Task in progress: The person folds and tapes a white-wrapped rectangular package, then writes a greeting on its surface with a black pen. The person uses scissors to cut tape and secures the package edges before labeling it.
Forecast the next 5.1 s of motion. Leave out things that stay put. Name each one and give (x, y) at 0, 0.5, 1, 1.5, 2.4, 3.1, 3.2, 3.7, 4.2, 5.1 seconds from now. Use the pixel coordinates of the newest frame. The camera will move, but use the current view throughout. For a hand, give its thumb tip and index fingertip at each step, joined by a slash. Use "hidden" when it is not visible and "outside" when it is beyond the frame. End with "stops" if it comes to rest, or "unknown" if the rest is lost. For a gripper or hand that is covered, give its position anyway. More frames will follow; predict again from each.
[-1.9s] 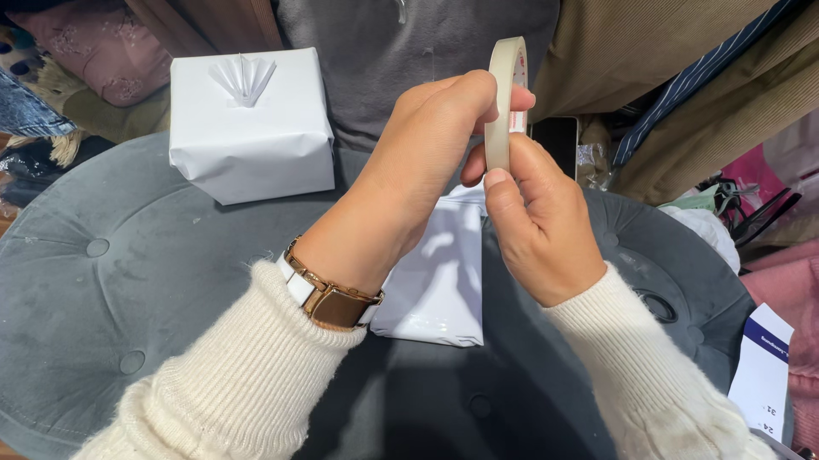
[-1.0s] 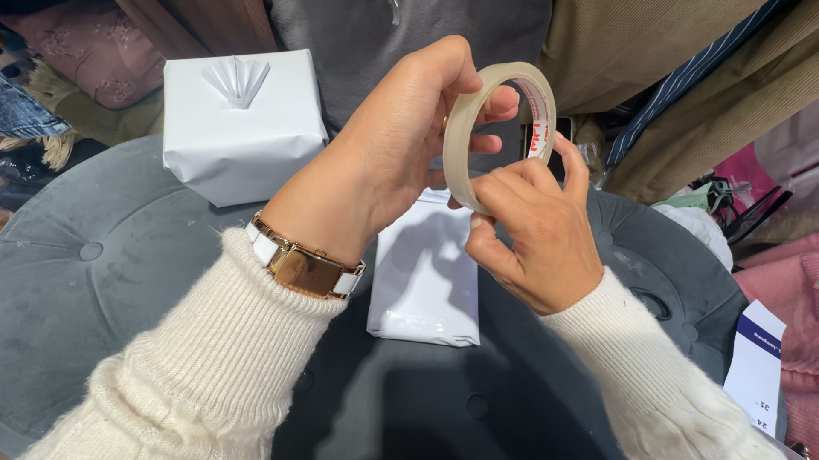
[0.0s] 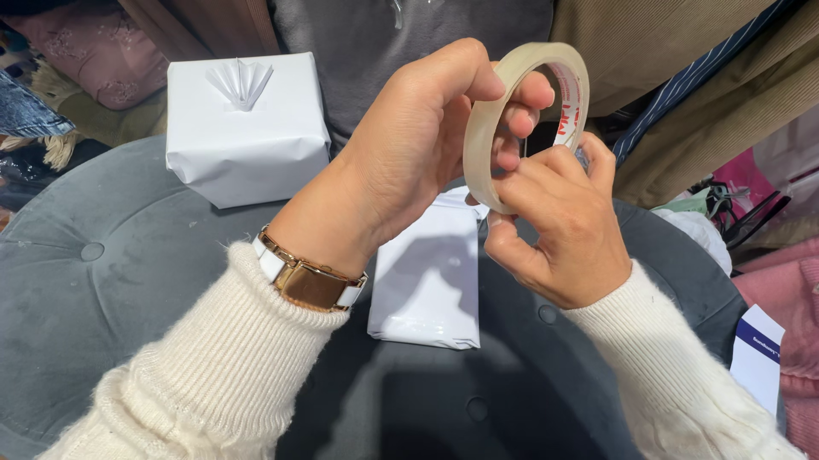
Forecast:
roll of clear tape: (526, 125) (503, 145) (519, 162) (519, 159) (531, 143) (565, 145) (566, 145) (574, 143) (583, 130) (528, 138)
left hand: (495, 80)/(547, 101) (442, 82)/(450, 131) (442, 87)/(432, 139) (438, 86)/(430, 135) (436, 77)/(438, 135) (525, 101)/(546, 165) (523, 101)/(538, 168) (531, 93)/(542, 168) (568, 71)/(573, 101) (515, 70)/(537, 86)
right hand: (499, 224)/(484, 198) (544, 128)/(597, 70) (538, 114)/(608, 85) (548, 120)/(615, 114) (570, 124)/(612, 94) (603, 103)/(591, 65) (599, 107)/(591, 64) (595, 98)/(595, 60) (611, 91)/(621, 41) (591, 115)/(652, 104)

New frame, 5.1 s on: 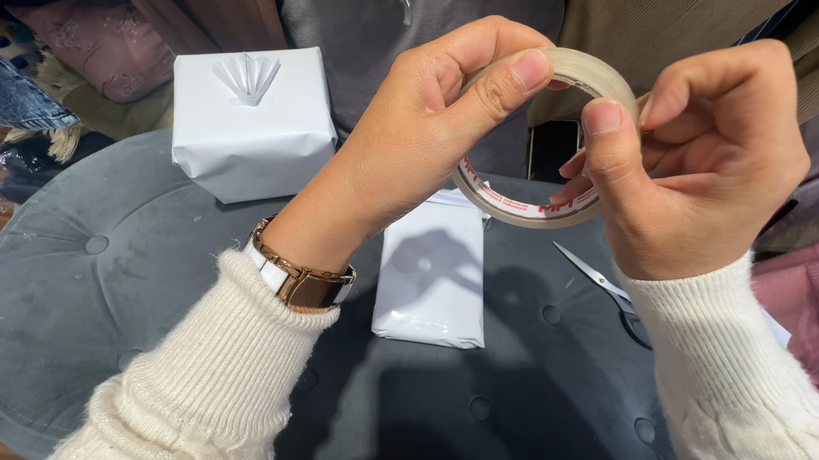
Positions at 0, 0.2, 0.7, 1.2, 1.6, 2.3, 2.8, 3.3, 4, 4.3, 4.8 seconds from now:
roll of clear tape: (544, 138) (545, 142) (534, 160) (536, 162) (535, 167) (526, 174) (526, 182) (504, 203) (536, 201) (521, 225) (536, 224)
left hand: (535, 68)/(555, 85) (539, 70)/(557, 83) (543, 96)/(554, 109) (549, 94)/(558, 113) (544, 102)/(558, 117) (542, 103)/(555, 123) (541, 102)/(562, 115) (512, 120)/(532, 155) (556, 151)/(577, 133) (564, 192)/(569, 160) (569, 183)/(583, 155)
right hand: (610, 116)/(673, 106) (603, 109)/(656, 83) (597, 128)/(641, 92) (600, 121)/(644, 98) (597, 126)/(641, 94) (583, 124)/(630, 114) (610, 137)/(624, 97) (575, 119)/(576, 118) (585, 111)/(592, 114) (584, 141)/(596, 135) (581, 147)/(602, 119)

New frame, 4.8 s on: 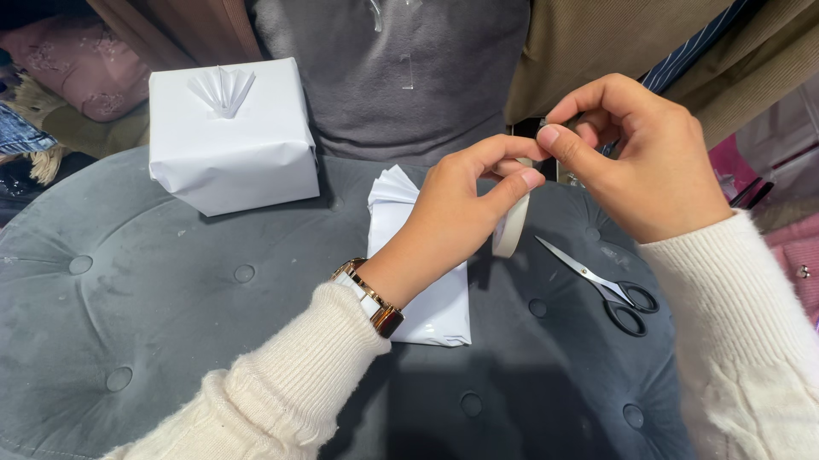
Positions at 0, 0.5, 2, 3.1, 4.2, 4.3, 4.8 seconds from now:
roll of clear tape: (512, 217) (514, 213) (500, 261) (512, 231) (524, 246) (530, 258) (528, 271)
black-handled scissors: (601, 284) (604, 282) (643, 266) (622, 165) (635, 247) (630, 247) (647, 244)
left hand: (539, 176)/(552, 148) (539, 173)/(545, 148) (522, 176)/(502, 78) (515, 139)/(447, 6) (524, 192)/(514, 11) (532, 197)/outside (549, 222)/(560, 35)
right hand: (550, 140)/(570, 112) (635, 304)/(636, 293) (651, 304)/(645, 294) (510, 236)/(540, 201) (637, 289)/(652, 282) (634, 291)/(653, 283) (667, 282)/(684, 284)

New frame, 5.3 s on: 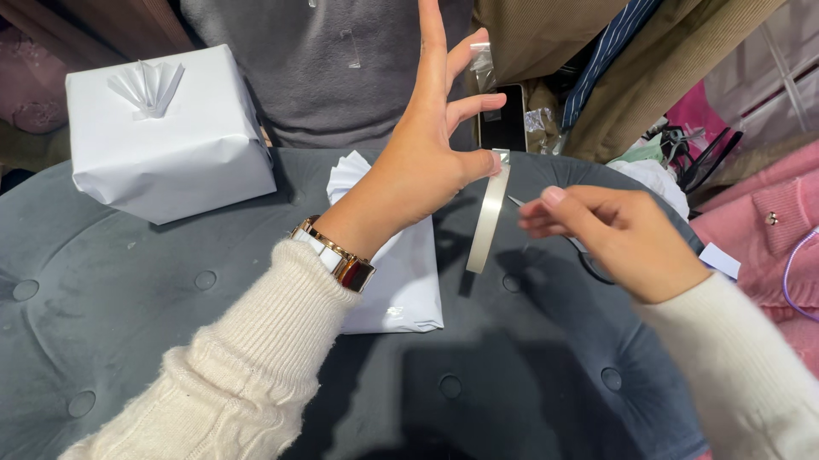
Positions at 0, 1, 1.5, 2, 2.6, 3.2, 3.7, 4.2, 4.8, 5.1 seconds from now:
roll of clear tape: (488, 220) (549, 211) (519, 226) (511, 232) (497, 241) stops
flat white-wrapped package with pleated top: (397, 266) (397, 266) (397, 266) (397, 266) (397, 266) (397, 266) (397, 266) (397, 266) (373, 257) (367, 221)
cut strip of clear tape: (485, 74) (442, 122) (425, 142) (427, 184) (427, 192) (417, 196) (422, 182) (435, 136) (472, 113) (465, 163)
left hand: (495, 165)/outside (483, 222)/(512, 103) (434, 192)/(361, 79) (424, 218)/(368, 113) (419, 221)/(374, 126) (403, 222)/(362, 129) (398, 223)/(362, 135) (339, 172)/(323, 126) (373, 223)/(342, 201) (372, 186)/(361, 157)
right hand: (561, 203)/(537, 211) (510, 219)/(528, 214) (511, 209)/(528, 191) (432, 174)/(433, 165) (437, 143)/(424, 164) (408, 183)/(407, 153) (416, 145)/(420, 175) (448, 110)/(440, 145) (500, 96)/(479, 116) (528, 89)/(503, 116)

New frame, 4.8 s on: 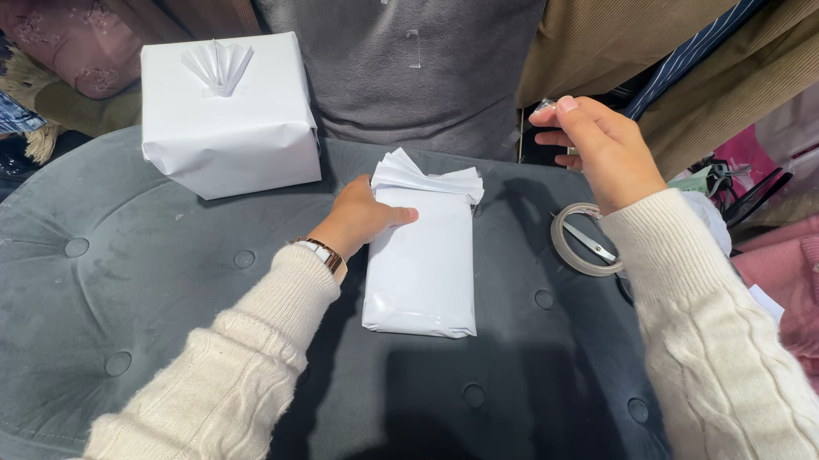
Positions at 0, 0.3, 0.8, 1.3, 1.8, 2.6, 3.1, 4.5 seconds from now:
flat white-wrapped package with pleated top: (422, 249) (440, 212) (448, 169) (420, 180) (422, 169) (407, 175) (405, 178) (420, 169)
cut strip of clear tape: (535, 118) (527, 166) (521, 133) (513, 94) (505, 47) (476, 60) (475, 73) (467, 138)
left hand: (414, 217)/(384, 192) (425, 180)/(414, 150) (430, 163)/(413, 119) (428, 174)/(414, 137) (432, 160)/(421, 111) (432, 165)/(420, 103) stops
right hand: (567, 103)/(540, 121) (608, 98)/(574, 123) (504, 159)/(493, 169) (445, 223)/(458, 198) (519, 101)/(504, 63) (476, 113)/(479, 59) (463, 135)/(483, 66) (469, 146)/(489, 107)

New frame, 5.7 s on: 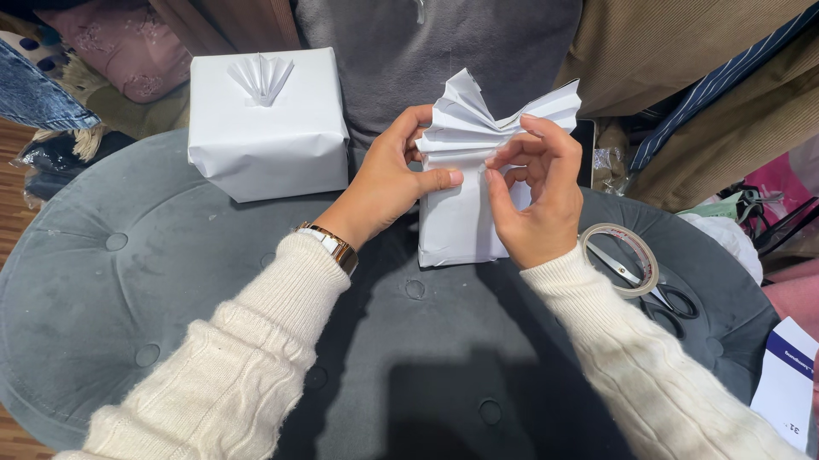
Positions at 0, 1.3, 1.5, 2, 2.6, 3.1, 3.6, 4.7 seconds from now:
flat white-wrapped package with pleated top: (471, 179) (477, 183) (473, 198) (480, 203) (476, 204) (478, 211) (483, 212) (494, 224)
cut strip of clear tape: hidden (514, 111) (512, 113) (507, 117) (503, 118) (499, 120) (498, 125) hidden
left hand: (463, 181)/(452, 119) (467, 186)/(460, 118) (461, 190)/(472, 119) (468, 195)/(492, 154) (458, 198)/(497, 158) (457, 206)/(487, 171) (463, 205)/(478, 149) (462, 235)/(478, 131)
right hand: (491, 176)/(528, 123) (525, 114)/(527, 109) (512, 132)/(516, 134) (513, 128)/(520, 123) (528, 135)/(545, 130) (495, 137)/(516, 132) (499, 143)/(510, 133) (489, 191)/(489, 203)

